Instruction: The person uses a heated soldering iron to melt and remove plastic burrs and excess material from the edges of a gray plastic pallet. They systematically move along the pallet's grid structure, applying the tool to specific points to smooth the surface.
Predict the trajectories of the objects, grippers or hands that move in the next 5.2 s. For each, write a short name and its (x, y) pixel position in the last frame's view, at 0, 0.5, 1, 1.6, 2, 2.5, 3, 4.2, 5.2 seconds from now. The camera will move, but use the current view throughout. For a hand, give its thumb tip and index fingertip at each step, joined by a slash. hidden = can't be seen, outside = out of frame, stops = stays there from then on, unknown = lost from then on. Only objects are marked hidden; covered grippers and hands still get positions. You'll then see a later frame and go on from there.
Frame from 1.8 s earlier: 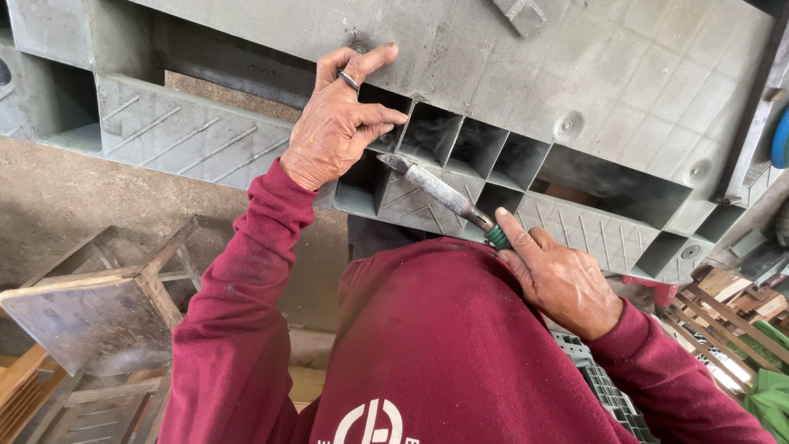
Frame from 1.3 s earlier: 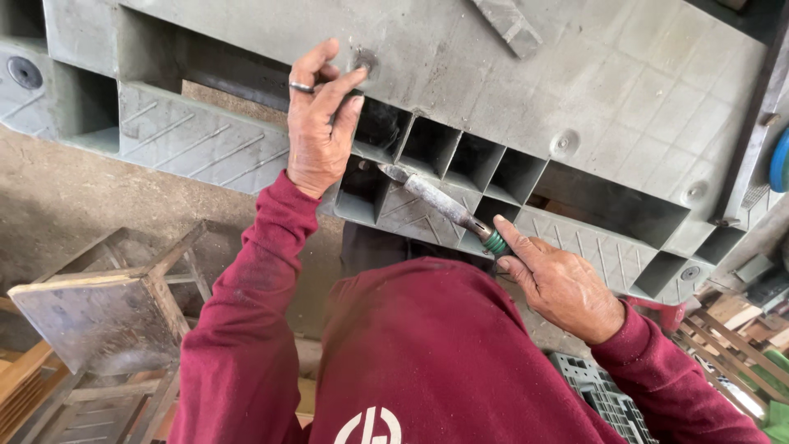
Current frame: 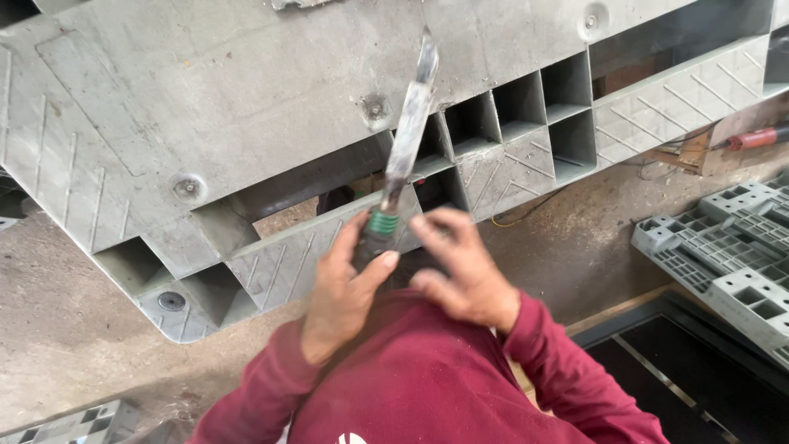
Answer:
soldering iron with green handle: (386, 217) (378, 255) (397, 216) (381, 220) (374, 214) (377, 209) (378, 210) stops
left hand: (393, 253)/(384, 212) (376, 290)/(370, 293) (393, 237)/(406, 248) (383, 256)/(360, 211) (371, 253)/(351, 206) (371, 250)/(353, 195) (371, 254)/(352, 200) stops
right hand: (426, 267)/(433, 212) (531, 116)/(532, 94) (539, 110)/(533, 88) (531, 109)/(524, 89) (530, 109)/(523, 89) (526, 109)/(519, 92) (526, 107)/(520, 89) (479, 119)/(486, 110) (480, 115)/(486, 109)

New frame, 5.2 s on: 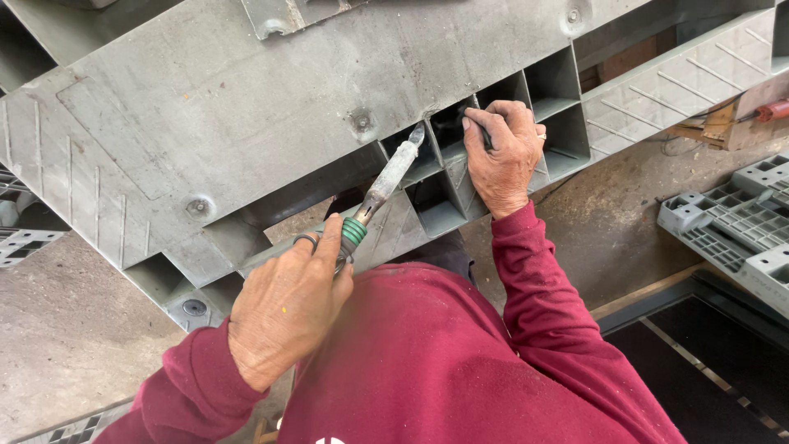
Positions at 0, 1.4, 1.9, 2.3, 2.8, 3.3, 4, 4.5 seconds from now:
soldering iron with green handle: (355, 227) (351, 230) (365, 242) (374, 222) (372, 220) (378, 215) (379, 214) (388, 225)
left hand: (347, 269)/(331, 215) (344, 274)/(330, 215) (357, 276)/(356, 274) (370, 252)/(373, 268) (367, 246)/(375, 267) (374, 239)/(380, 264) (375, 243)/(376, 270) (388, 251)/(396, 272)

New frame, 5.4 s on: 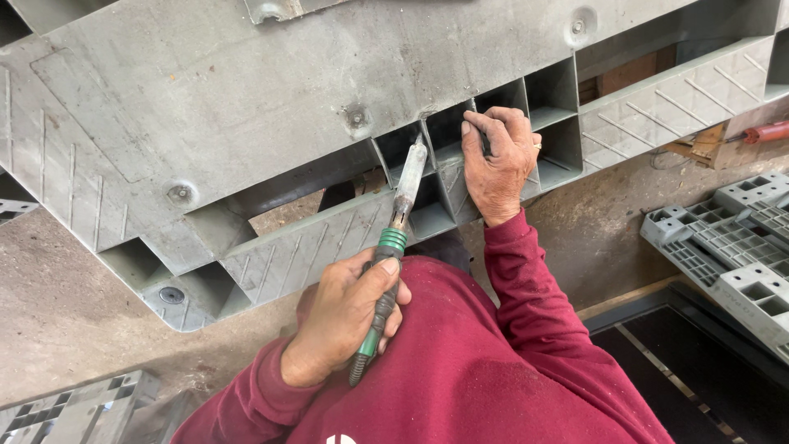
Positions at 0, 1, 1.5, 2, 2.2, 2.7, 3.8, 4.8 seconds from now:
soldering iron with green handle: (393, 238) (392, 240) (387, 232) (378, 233) (377, 236) (364, 243) (373, 229) (384, 227)
left hand: (390, 260)/(402, 280) (391, 265)/(399, 282) (381, 254)/(393, 275) (373, 256)/(381, 275) (374, 262)/(381, 278) (355, 259)/(360, 281) (365, 246)/(373, 272) (381, 250)/(384, 274)

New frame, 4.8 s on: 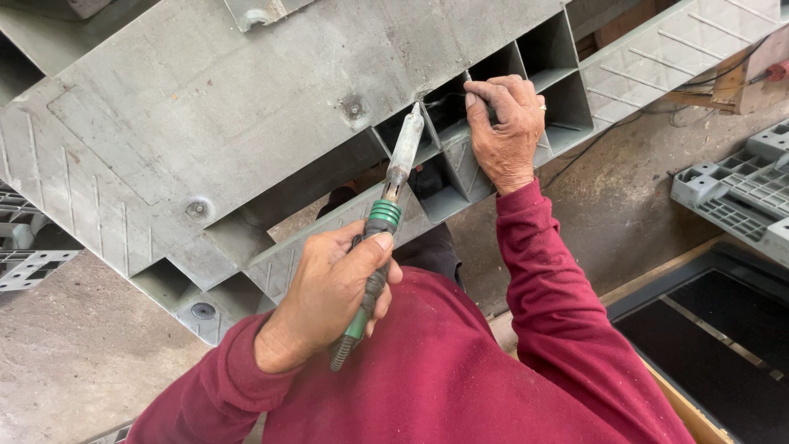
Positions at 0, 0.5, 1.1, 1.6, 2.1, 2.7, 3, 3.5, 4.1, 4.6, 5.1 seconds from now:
soldering iron with green handle: (385, 213) (375, 228) (374, 225) (376, 223) (380, 223) (374, 215) (376, 216) (371, 233) (339, 206) (332, 200) (361, 220)
left hand: (384, 237)/(391, 262) (368, 256)/(379, 273) (366, 251)/(376, 268) (373, 248)/(383, 266) (375, 245)/(385, 262) (364, 236)/(381, 254) (367, 234)/(383, 253) (372, 269)/(373, 243) (336, 242)/(317, 190) (320, 232)/(315, 180) (352, 242)/(356, 246)

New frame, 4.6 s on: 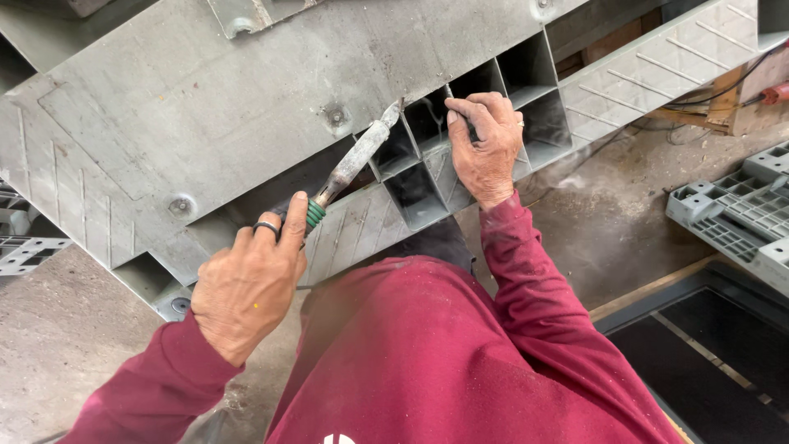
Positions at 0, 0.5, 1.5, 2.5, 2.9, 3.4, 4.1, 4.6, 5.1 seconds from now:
soldering iron with green handle: (312, 213) (336, 232) (329, 232) (373, 242) (373, 240) (372, 240) (373, 242) (365, 240) (355, 235)
left hand: (299, 243)/(295, 194) (325, 253)/(333, 258) (324, 253)/(329, 267) (368, 257)/(389, 272) (369, 257)/(390, 271) (368, 256)/(390, 270) (371, 260)/(386, 282) (356, 253)/(377, 275) (338, 243)/(358, 273)
right hand: (451, 115)/(450, 104) (449, 115)/(449, 104) (457, 106)/(455, 98) (455, 106)/(452, 97) (456, 103)/(453, 96) (457, 104)/(454, 97) (459, 105)/(456, 99) stops

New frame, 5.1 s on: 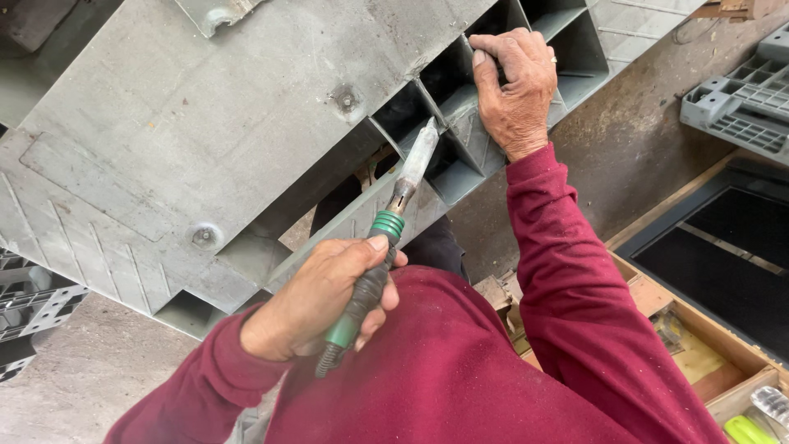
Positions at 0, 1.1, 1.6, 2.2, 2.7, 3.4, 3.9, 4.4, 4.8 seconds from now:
soldering iron with green handle: (388, 224) (385, 216) (389, 218) (396, 202) (394, 214) stops
left hand: (374, 237)/(399, 263) (361, 227)/(402, 260) (365, 229)/(409, 264) (377, 213)/(415, 248) (377, 225)/(410, 255) (383, 227)/(416, 251) stops

